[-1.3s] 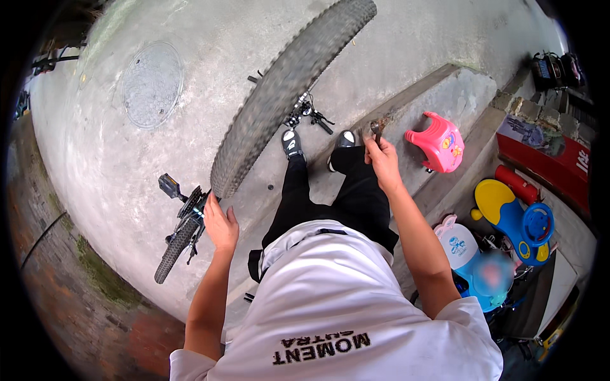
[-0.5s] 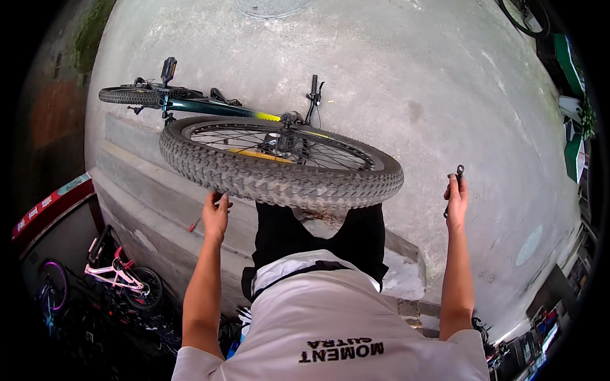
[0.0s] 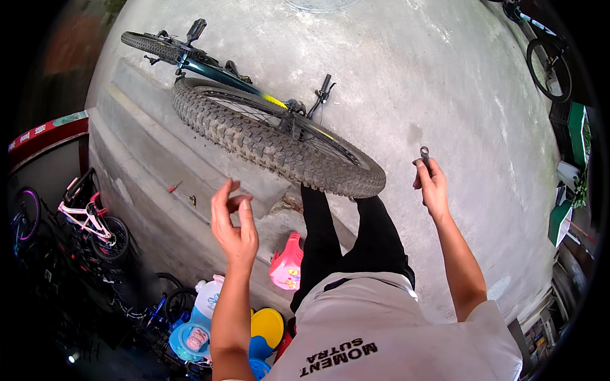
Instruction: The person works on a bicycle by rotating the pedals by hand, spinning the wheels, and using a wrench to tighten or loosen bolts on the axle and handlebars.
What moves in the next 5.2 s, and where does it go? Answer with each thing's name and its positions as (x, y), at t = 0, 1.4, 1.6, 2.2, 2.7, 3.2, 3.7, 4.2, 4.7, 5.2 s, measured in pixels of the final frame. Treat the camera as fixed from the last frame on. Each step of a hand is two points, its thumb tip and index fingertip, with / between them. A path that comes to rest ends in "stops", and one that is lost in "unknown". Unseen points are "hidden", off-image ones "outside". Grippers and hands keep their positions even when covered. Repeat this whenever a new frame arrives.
metal ring wrench: (426, 170) (292, 156) (288, 155) (292, 143) (276, 142) (273, 140) (268, 137) (267, 135) (270, 137) (271, 139)
bicycle front wheel with knobby tire: (279, 136) (272, 119) (272, 119) (270, 120) (270, 121) (272, 122) (273, 124) (274, 124) stops
left hand: (245, 200)/(232, 181) (293, 154)/(291, 153) (287, 151)/(288, 154) (293, 142)/(292, 143) (278, 134)/(279, 132) (271, 133)/(282, 137) (274, 131)/(277, 132) (275, 131)/(280, 133) stops
right hand: (418, 163)/(415, 170) (180, 124)/(174, 92) (179, 124)/(173, 94) (177, 125)/(172, 93) (175, 130)/(170, 103) (176, 129)/(171, 109) (177, 127)/(170, 110) (178, 127)/(172, 107) stops

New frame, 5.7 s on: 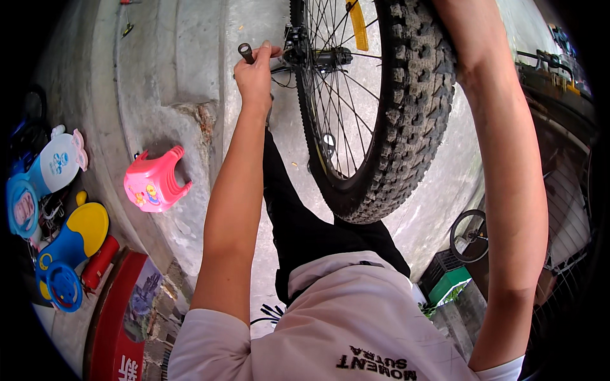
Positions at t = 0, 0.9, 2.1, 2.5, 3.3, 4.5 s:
metal ring wrench: (252, 63) (259, 76) (246, 63) (261, 47) (288, 130) (280, 105)
bicycle front wheel with knobby tire: (362, 70) (360, 65) (374, 62) (367, 60) (332, 54) hidden
left hand: (273, 45)/(282, 52) (269, 60)/(276, 66) (248, 55)/(242, 64) (271, 41)/(262, 51) (292, 120)/(286, 113) (284, 103)/(289, 109)

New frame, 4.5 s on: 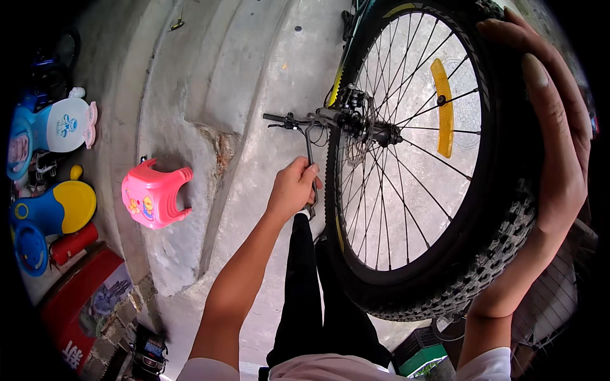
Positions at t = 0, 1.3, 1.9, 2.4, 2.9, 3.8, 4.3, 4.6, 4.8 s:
metal ring wrench: (311, 167) (329, 181) (315, 149) (338, 176) (344, 175) (293, 140) (339, 168) (331, 171) (330, 165)
bicycle front wheel with knobby tire: hidden hidden (386, 156) (383, 158) (389, 157) (401, 153) (395, 160) stops
left hand: (315, 166)/(318, 173) (334, 168)/(336, 181) (321, 152)/(317, 150) (343, 170)/(343, 186) (346, 151)/(353, 170) (301, 145)/(305, 147) (342, 173)/(341, 185) (337, 174)/(333, 184) (333, 172)/(324, 174)

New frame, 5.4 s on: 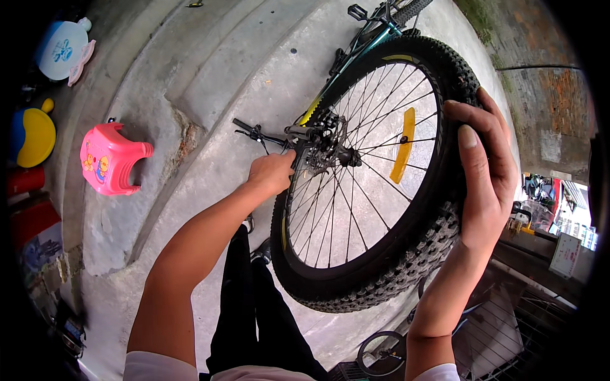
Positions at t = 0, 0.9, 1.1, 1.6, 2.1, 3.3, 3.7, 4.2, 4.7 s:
metal ring wrench: (284, 152) (283, 167) (285, 173) (299, 170) (294, 168) (282, 166) (288, 175) (292, 173) (293, 170)
left hand: (291, 176)/(286, 167) (279, 177)/(277, 176) (281, 183)/(276, 183) (298, 177)/(291, 181) (298, 175)/(283, 186) (289, 163)/(280, 173) (290, 182)/(278, 189) (296, 185)/(284, 190) (293, 180)/(283, 188)
right hand: (462, 137)/(455, 118) (463, 121)/(453, 104) (462, 122)/(454, 105) (467, 120)/(454, 102) (469, 112)/(456, 105) (471, 105)/(454, 89) (459, 107)/(449, 93) (463, 109)/(452, 95) (452, 166)/(489, 137)

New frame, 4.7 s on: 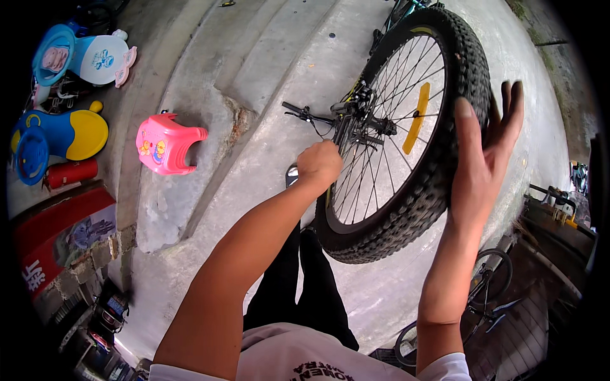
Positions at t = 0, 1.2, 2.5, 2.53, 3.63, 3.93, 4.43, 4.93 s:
metal ring wrench: (335, 139) (332, 136) (333, 140) (333, 139) (334, 144) (331, 148) (331, 151) (338, 141)
right hand: (460, 113)/(500, 89) (360, 253)/(362, 249) (364, 241)/(366, 231) (364, 241)/(366, 231) (368, 239)/(369, 233) (367, 240)/(368, 235) (366, 239)/(366, 236) (379, 242)/(375, 239)

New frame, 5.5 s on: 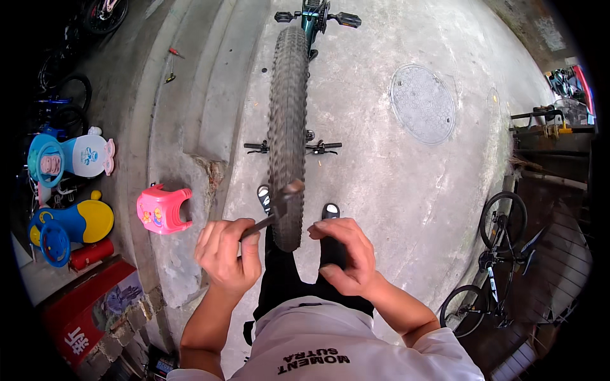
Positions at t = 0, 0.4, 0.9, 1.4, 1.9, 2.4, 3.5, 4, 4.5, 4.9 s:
metal ring wrench: (259, 225) (384, 201) (337, 180) (307, 159) (307, 155) (308, 157) (307, 158) (308, 160) (315, 156) (340, 135)
bicycle front wheel with knobby tire: (288, 138) (288, 138) (288, 138) (288, 138) (288, 138) (276, 140) (278, 142) (276, 140) (277, 150) (284, 147)
left hand: (252, 229)/(249, 222) (348, 263)/(350, 248) (280, 176)/(259, 144) (232, 262)/(197, 242) (255, 216)/(222, 189) (334, 37)/(273, 7) (295, 101)/(255, 74) (294, 96)/(250, 71) (300, 90)/(254, 66) (303, 90)/(263, 68)
right hand: (322, 260)/(326, 223) (378, 199)/(370, 208) (338, 187)/(338, 191) (305, 158)/(308, 158) (302, 162)/(306, 156) (301, 168)/(307, 160) (300, 173)/(311, 159) (306, 162)/(308, 165) (311, 161)/(309, 162) (351, 135)/(352, 133)

